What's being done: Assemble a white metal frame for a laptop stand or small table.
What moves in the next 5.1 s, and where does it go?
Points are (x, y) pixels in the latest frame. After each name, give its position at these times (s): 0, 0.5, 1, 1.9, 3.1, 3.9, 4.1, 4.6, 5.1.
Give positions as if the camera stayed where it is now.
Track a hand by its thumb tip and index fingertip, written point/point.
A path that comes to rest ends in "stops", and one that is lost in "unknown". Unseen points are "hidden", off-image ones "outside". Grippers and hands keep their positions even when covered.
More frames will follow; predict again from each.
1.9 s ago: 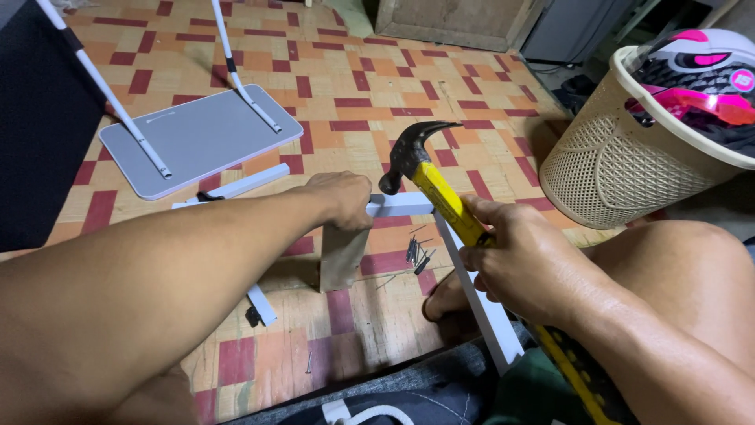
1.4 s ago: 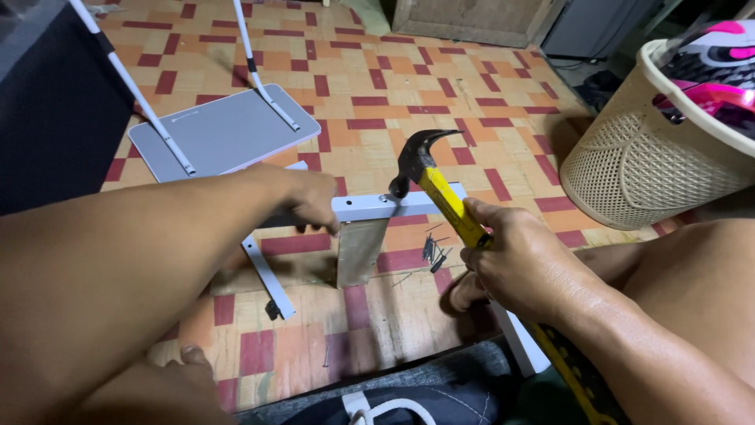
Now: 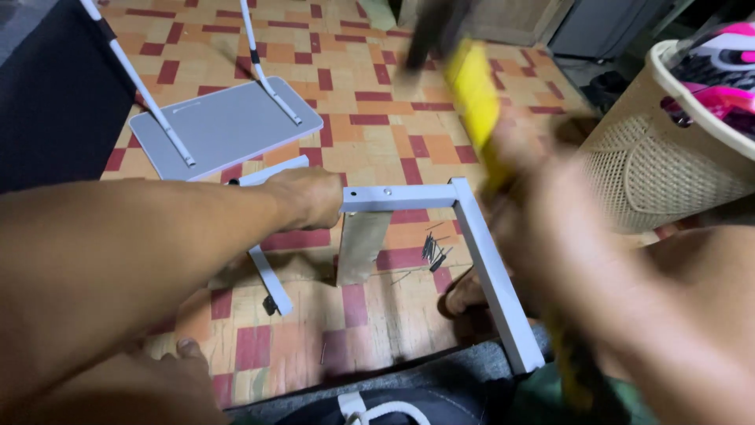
yellow and black claw hammer: (501, 177) (473, 223) (510, 199) (498, 254) (526, 261) hidden hidden hidden (487, 245)
white L-shaped metal frame: (403, 197) (406, 199) (403, 202) (408, 203) (398, 199) (389, 188) (388, 189) (390, 189) (394, 189)
left hand: (322, 215)/(319, 215) (326, 216)/(323, 213) (357, 226)/(352, 209) (345, 223)/(341, 211) (334, 222)/(330, 215) (333, 212)/(329, 212) (333, 212)/(327, 213) (332, 213)/(327, 211) (334, 209)/(330, 205)
right hand: (487, 152)/(489, 127) (467, 229)/(466, 189) (469, 201)/(498, 208) (461, 228)/(475, 243) (441, 208)/(451, 217) (418, 280)/(426, 277) (415, 285)/(422, 280) (406, 286)/(407, 277) (401, 213)/(395, 203)

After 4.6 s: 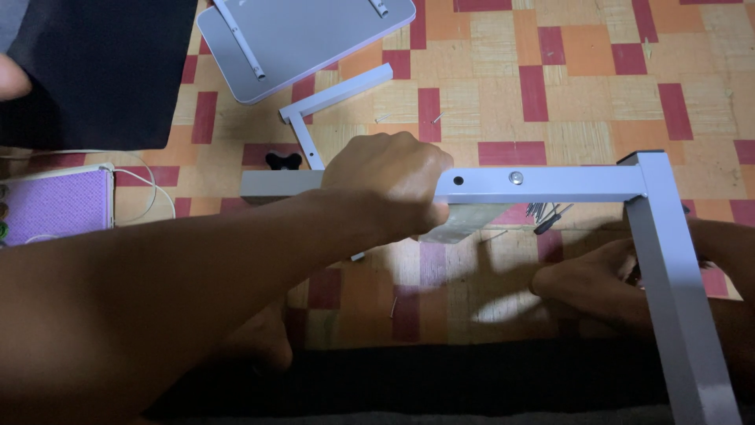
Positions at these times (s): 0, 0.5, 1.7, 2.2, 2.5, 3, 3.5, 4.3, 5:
white L-shaped metal frame: (537, 184) (544, 183) (520, 163) (554, 209) (522, 214) (519, 202) (494, 198) (532, 227) (548, 226)
silver screw: hidden hidden hidden (588, 102) (528, 193) (506, 155) (479, 183) (464, 195) (474, 187)
left hand: (430, 211)/(421, 202) (434, 205)/(428, 191) (449, 197)/(421, 188) (458, 215)/(433, 208) (456, 225)/(467, 201) (424, 225)/(448, 197) (450, 226)/(448, 188) (459, 228)/(452, 173) (470, 212)/(459, 190)
right hand: (507, 263)/(509, 248) (522, 170)/(515, 151) (456, 123)/(457, 121) (634, 89)/(620, 93) (569, 197)/(546, 199) (539, 143)/(526, 147) (522, 171)/(504, 179) (470, 183)/(475, 186) (479, 175)/(480, 172)

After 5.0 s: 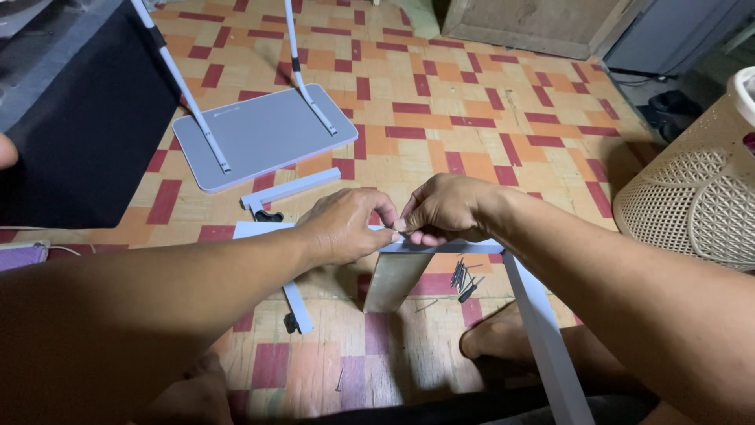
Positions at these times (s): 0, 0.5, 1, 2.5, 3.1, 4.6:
yellow and black claw hammer: (529, 274) (529, 274) (543, 279) (537, 288) (530, 314) (500, 311)
left hand: (395, 238)/(388, 229) (396, 237)/(386, 236) (384, 237)/(375, 232) (398, 237)/(391, 228) (393, 258)/(396, 221) (379, 256)/(379, 247)
right hand: (402, 223)/(403, 223) (476, 161)/(490, 181) (500, 342)/(520, 370) (542, 335)/(527, 312) (527, 356)/(516, 342) (504, 349)/(493, 339)

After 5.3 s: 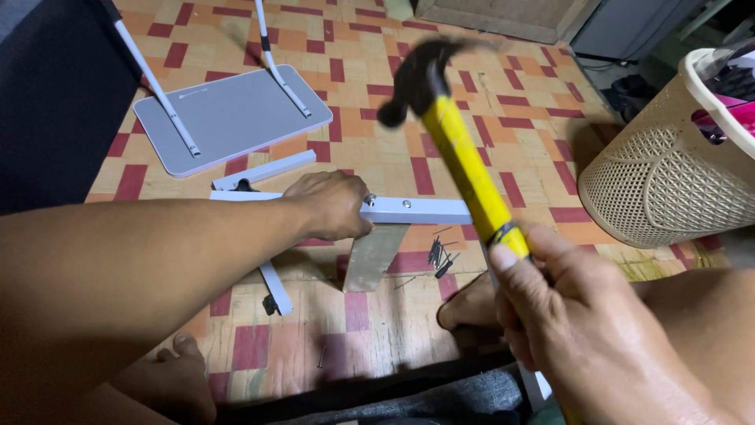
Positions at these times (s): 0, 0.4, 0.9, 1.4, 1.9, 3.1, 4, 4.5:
yellow and black claw hammer: (501, 234) (516, 236) (507, 225) (519, 211) (502, 232) (468, 246) (499, 178) (474, 227)
right hand: (498, 263)/(497, 271) (520, 264)/(513, 258) (506, 258)/(500, 259) (516, 238)/(515, 256) (493, 260)/(488, 267) (456, 236)/(452, 259) (473, 173)/(472, 193) (455, 221)/(457, 236)

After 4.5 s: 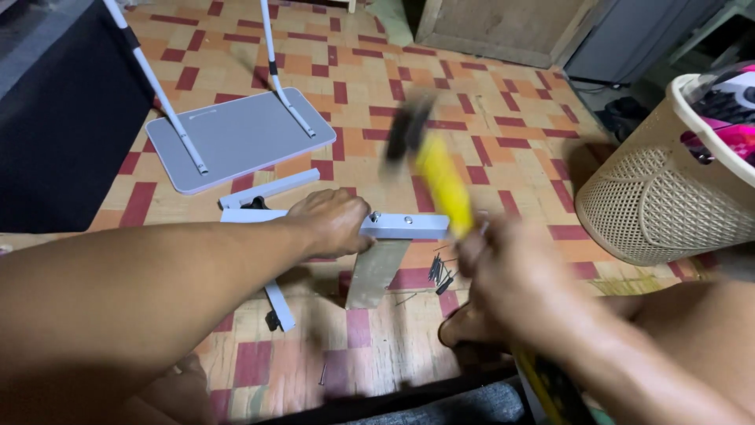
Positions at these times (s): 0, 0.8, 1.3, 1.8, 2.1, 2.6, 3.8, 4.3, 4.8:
yellow and black claw hammer: (472, 242) (504, 197) (504, 185) (479, 245) (474, 249) (462, 257) (474, 274) (468, 273) (447, 256)
white L-shaped metal frame: (420, 226) (422, 230) (422, 231) (416, 230) (420, 223) (409, 214) (390, 179) (412, 205) (408, 209)
wooden block: (375, 273) (375, 273) (375, 273) (375, 273) (375, 273) (374, 264) (360, 284) (374, 243) (377, 250)
silver screw: (375, 216) (375, 216) (375, 216) (375, 216) (375, 216) (374, 206) hidden (375, 196) (377, 195)
left hand: (369, 248)/(354, 230) (371, 250)/(358, 232) (369, 253)/(357, 233) (371, 252)/(363, 218) (367, 242)/(359, 223) (359, 233)/(355, 220) (338, 177)/(333, 189) (358, 216)/(353, 212) (365, 223)/(361, 210)
right hand: (454, 236)/(456, 250) (476, 182)/(473, 201) (485, 191)/(479, 200) (462, 232)/(456, 233) (459, 245)/(453, 243) (444, 249)/(437, 249) (457, 245)/(454, 234) (454, 248)/(448, 237) (428, 227)/(430, 216)

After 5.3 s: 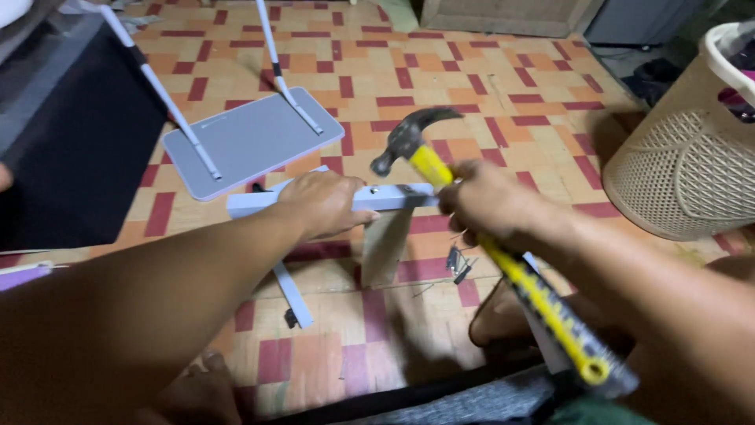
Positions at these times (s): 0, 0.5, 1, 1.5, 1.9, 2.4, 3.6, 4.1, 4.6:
yellow and black claw hammer: (490, 242) (513, 237) (513, 246) (498, 257) (490, 210) (517, 170) (516, 184) (518, 241) (527, 257)
white L-shaped metal frame: (410, 196) (415, 193) (414, 196) (414, 201) (424, 197) (429, 198) (431, 203) (439, 203) (431, 201)
left hand: (371, 220)/(363, 193) (373, 220)/(345, 204) (375, 219)/(350, 203) (375, 225)/(349, 210) (369, 218)/(353, 210) (372, 220)/(352, 216) (377, 226)/(357, 219) (394, 232)/(371, 211) (376, 224)/(377, 216)
right hand: (441, 192)/(439, 193) (448, 201)/(453, 199) (430, 198)/(433, 198) (431, 208)/(429, 190) (447, 137)/(437, 112) (457, 97)/(446, 76) (464, 107)/(462, 97) (458, 176)/(459, 160) (463, 204)/(460, 186)

